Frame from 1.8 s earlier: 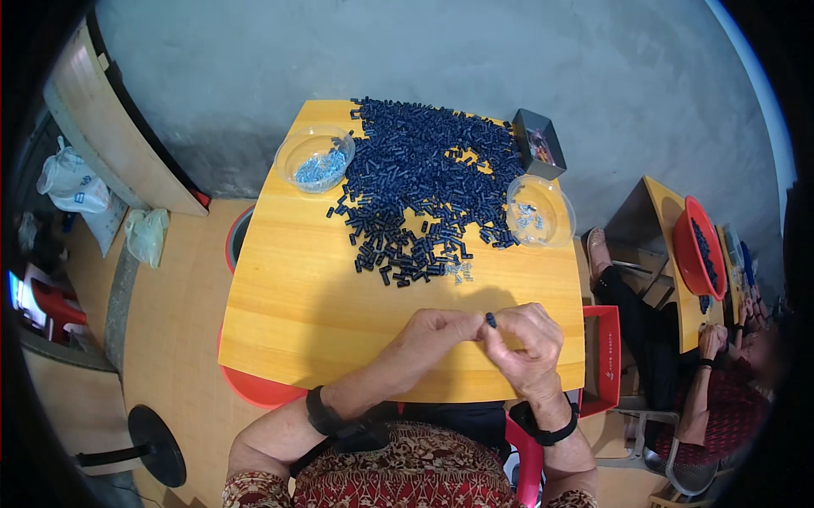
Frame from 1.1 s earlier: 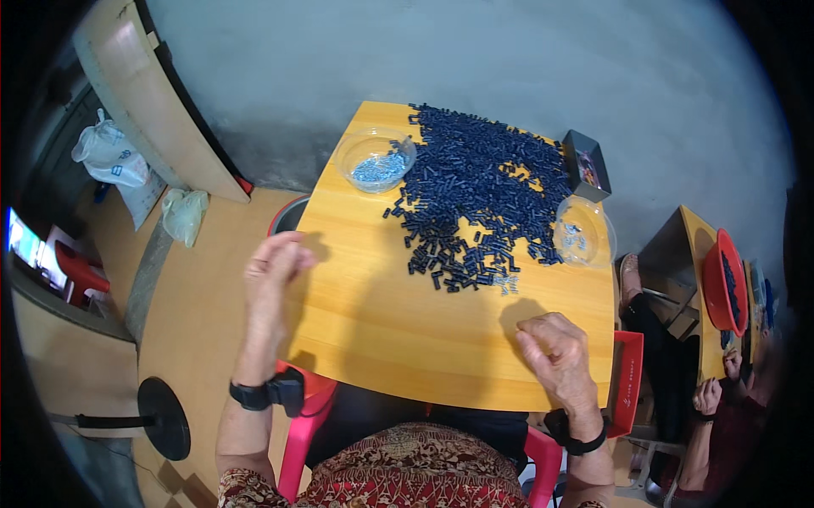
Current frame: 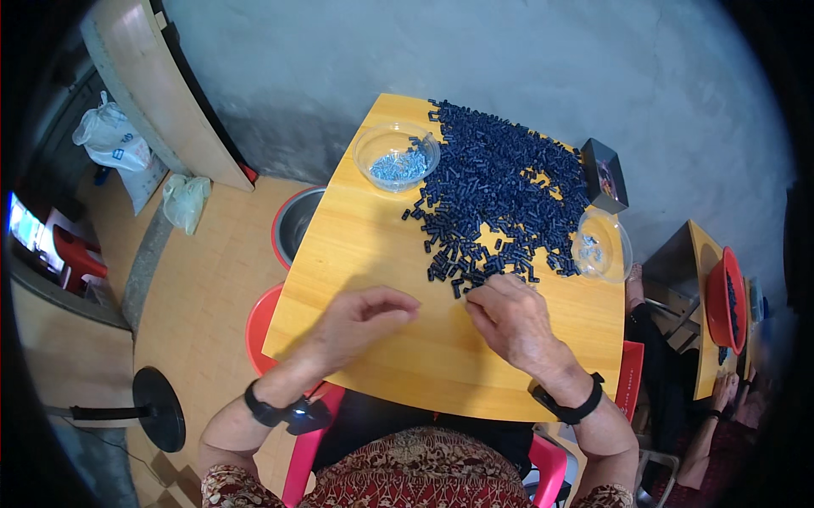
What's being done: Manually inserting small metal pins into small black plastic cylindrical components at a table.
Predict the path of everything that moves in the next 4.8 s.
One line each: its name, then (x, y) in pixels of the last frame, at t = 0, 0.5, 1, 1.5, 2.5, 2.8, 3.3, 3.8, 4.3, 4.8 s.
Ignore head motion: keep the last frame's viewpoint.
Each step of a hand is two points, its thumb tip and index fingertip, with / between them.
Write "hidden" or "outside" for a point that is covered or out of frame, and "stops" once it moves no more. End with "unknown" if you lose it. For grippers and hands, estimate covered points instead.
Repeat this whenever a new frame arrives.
small black plastic cylinder: (457, 292) (456, 295) (490, 332) (510, 335) (549, 339) (547, 336) (524, 352) (501, 323) (501, 327) (504, 331)
left hand: (404, 314)/(412, 304) (434, 305)/(443, 298) (479, 330)/(484, 326) (520, 335)/(523, 335) (533, 338)/(541, 332) (531, 333)/(540, 330) (513, 347)/(517, 345) (496, 327)/(498, 325) (496, 333)/(497, 331) (500, 337)/(499, 334)
right hand: (474, 309)/(482, 307) (461, 296)/(469, 295) (494, 341)/(502, 330) (529, 348)/(539, 336) (547, 346)/(559, 336) (541, 349)/(558, 332) (525, 358)/(534, 347) (580, 297)/(582, 283) (565, 294)/(560, 284) (554, 289)/(555, 281)

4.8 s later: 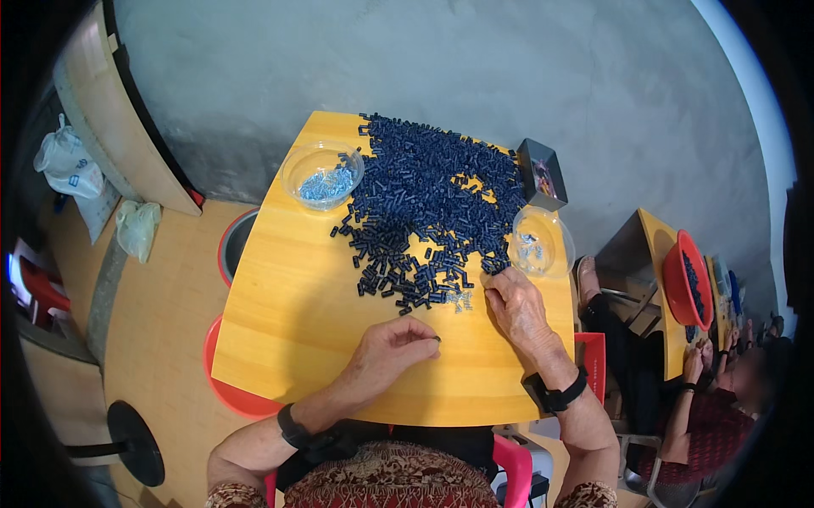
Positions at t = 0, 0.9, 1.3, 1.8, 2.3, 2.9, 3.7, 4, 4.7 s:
small black plastic cylinder: (438, 339) (445, 343) (466, 355) (477, 363) (474, 369) (470, 368) (470, 363) (466, 364) (458, 367)
small metal pin: hidden hidden (484, 353) (482, 362) (478, 369) (474, 368) (471, 363) hidden hidden
left hand: (435, 345)/(435, 342) (441, 350)/(444, 346) (463, 366)/(462, 354) (473, 372)/(474, 363) (469, 376)/(468, 366) (461, 372)/(463, 362) (464, 371)/(471, 363) (460, 370)/(465, 364) (450, 364)/(455, 361)
right hand: (492, 292)/(492, 284) (495, 309)/(496, 306) (484, 350)/(485, 346) (485, 362)/(488, 359) (483, 371)/(489, 368) (476, 375)/(483, 374) (467, 377)/(477, 360) (465, 375)/(477, 364) (461, 375)/(469, 364)

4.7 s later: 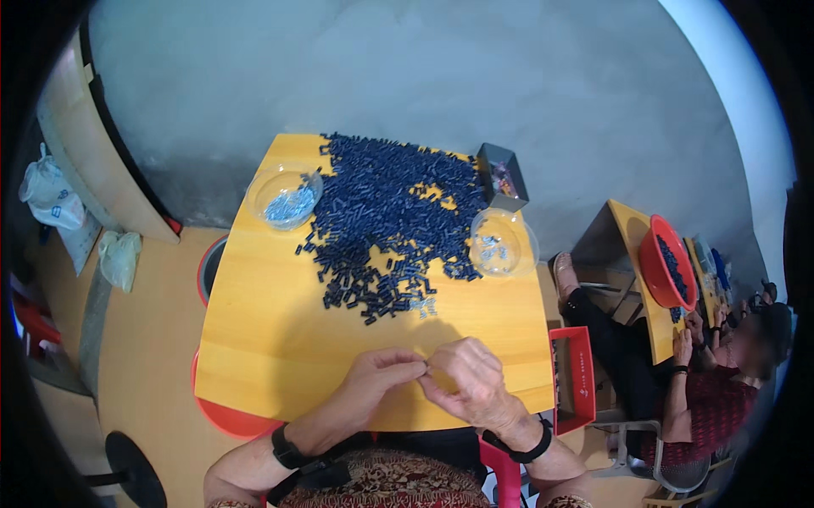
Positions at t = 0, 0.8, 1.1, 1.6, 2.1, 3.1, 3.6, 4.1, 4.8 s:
small black plastic cylinder: (427, 368) hidden hidden (381, 331) (381, 330) (381, 330) (385, 329) (367, 316) (408, 324)
small black plastic cylinder: hidden hidden hidden hidden hidden hidden (406, 257) (409, 283) (417, 336)
left hand: (420, 367)/(425, 363) (404, 355)/(411, 355) (397, 344)/(405, 343) (378, 335)/(381, 334) (377, 336)/(380, 333) (377, 334)/(383, 334) (382, 337)/(386, 333) (365, 323)/(367, 318) (404, 334)/(406, 323)
right hand: (431, 377)/(436, 364) (418, 366)/(418, 355) (412, 346)/(411, 335) (398, 219)/(404, 189) (378, 308)/(394, 256) (422, 252)/(421, 250) (414, 257)/(416, 253) (382, 335)/(381, 323) (417, 344)/(426, 334)

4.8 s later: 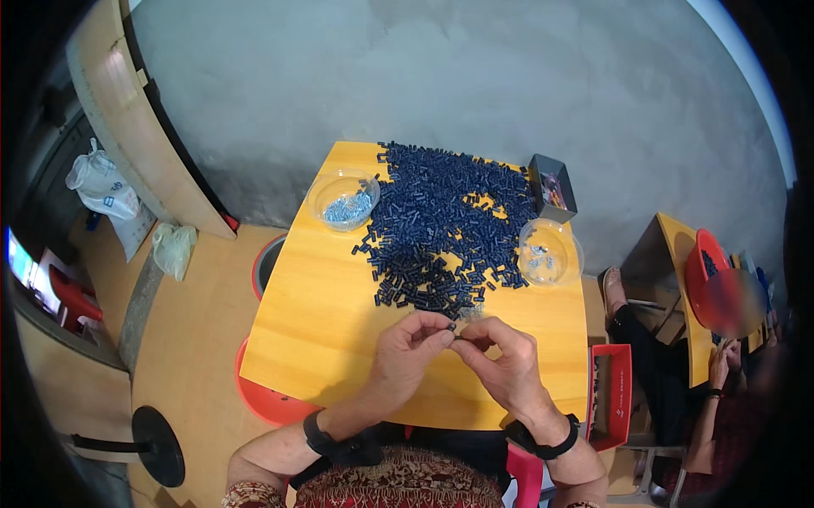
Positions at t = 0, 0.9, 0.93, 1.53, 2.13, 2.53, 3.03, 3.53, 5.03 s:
small black plastic cylinder: (452, 326) (480, 340) (482, 343) (494, 354) (490, 359) stops
small black plastic cylinder: (458, 338) (492, 342) (497, 342) (507, 351) (496, 357) stops
left hand: (446, 335)/(449, 325) (474, 349)/(477, 339) (477, 352)/(479, 341) (489, 365)/(491, 356) (485, 367)/(487, 358) (481, 365)/(484, 358) (476, 348)/(489, 353) (481, 361)/(489, 366) (482, 356)/(490, 360)
right hand: (458, 345)/(467, 336) (496, 346)/(499, 342) (499, 346)/(503, 342) (510, 357)/(515, 351) (503, 362)/(507, 357) (493, 368)/(500, 359) (488, 368)/(500, 349) (488, 369)/(498, 352) (485, 365)/(494, 360)

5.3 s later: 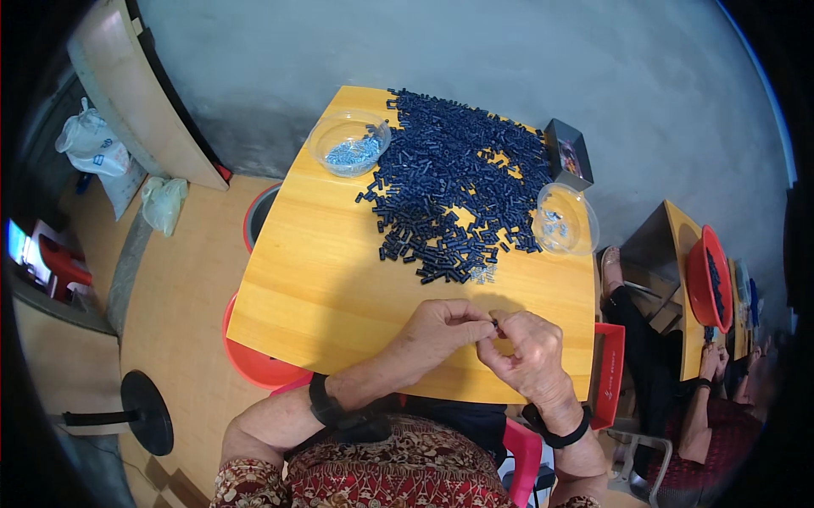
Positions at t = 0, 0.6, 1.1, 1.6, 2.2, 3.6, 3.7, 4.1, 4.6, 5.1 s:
small black plastic cylinder: (495, 325) (225, 260) hidden hidden hidden hidden hidden hidden hidden hidden
small black plastic cylinder: hidden hidden hidden (423, 274) (421, 267) (461, 325) (463, 326) (473, 339) (453, 324) (453, 325)
left hand: (485, 323)/(491, 325) (216, 260)/(219, 258) (225, 280)/(229, 277) (314, 269)/(327, 265) (392, 293)/(404, 293) (456, 315)/(465, 313) (458, 317)/(468, 316) (466, 336)/(472, 334) (450, 329)/(454, 324) (450, 330)/(452, 327)
right hand: (485, 334)/(494, 319) (497, 322)/(500, 312) (507, 291)/(508, 283) (445, 292)/(441, 284) (439, 289)/(440, 281) (465, 332)/(467, 311) (467, 335)/(470, 313) (470, 346)/(480, 334) (508, 298)/(507, 291) (499, 295)/(501, 292)

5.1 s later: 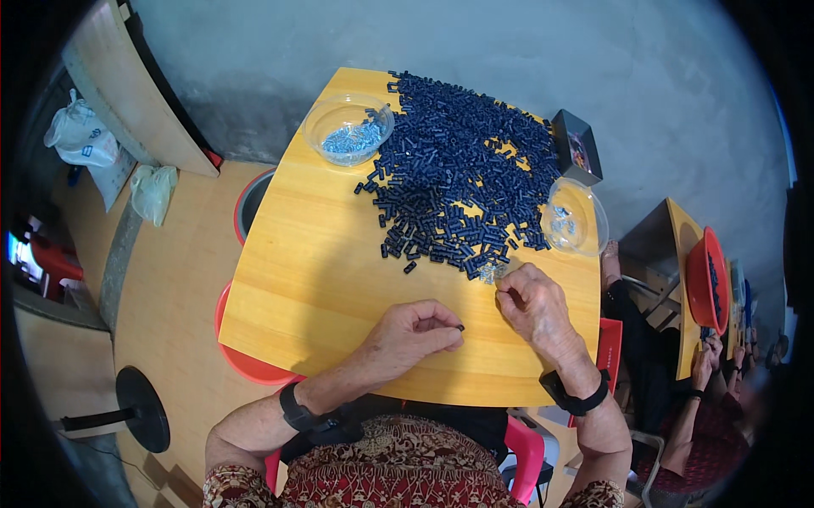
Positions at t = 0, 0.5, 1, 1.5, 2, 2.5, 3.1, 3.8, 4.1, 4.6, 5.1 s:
small black plastic cylinder: (459, 328) (473, 324) (492, 335) (493, 340) (487, 336) (480, 332) (481, 332) (456, 322) (444, 317) (427, 302) (412, 288)
left hand: (455, 333)/(457, 328) (468, 333)/(470, 324) (486, 345)/(490, 333) (486, 347)/(488, 336) (481, 343)/(487, 334) (474, 333)/(482, 329) (476, 337)/(480, 330) (455, 332)/(463, 324) (440, 322)/(449, 319) (426, 311)/(437, 310) (408, 296)/(415, 292)
right hand: (505, 293)/(508, 291) (511, 306)/(506, 299) (510, 340)/(509, 330) (500, 344)/(502, 337) (488, 351)/(496, 332) (480, 343)/(487, 328) (482, 343)/(489, 333) (469, 337)/(469, 330) (451, 332)/(454, 320) (437, 324)/(435, 309) (437, 223)/(423, 206)

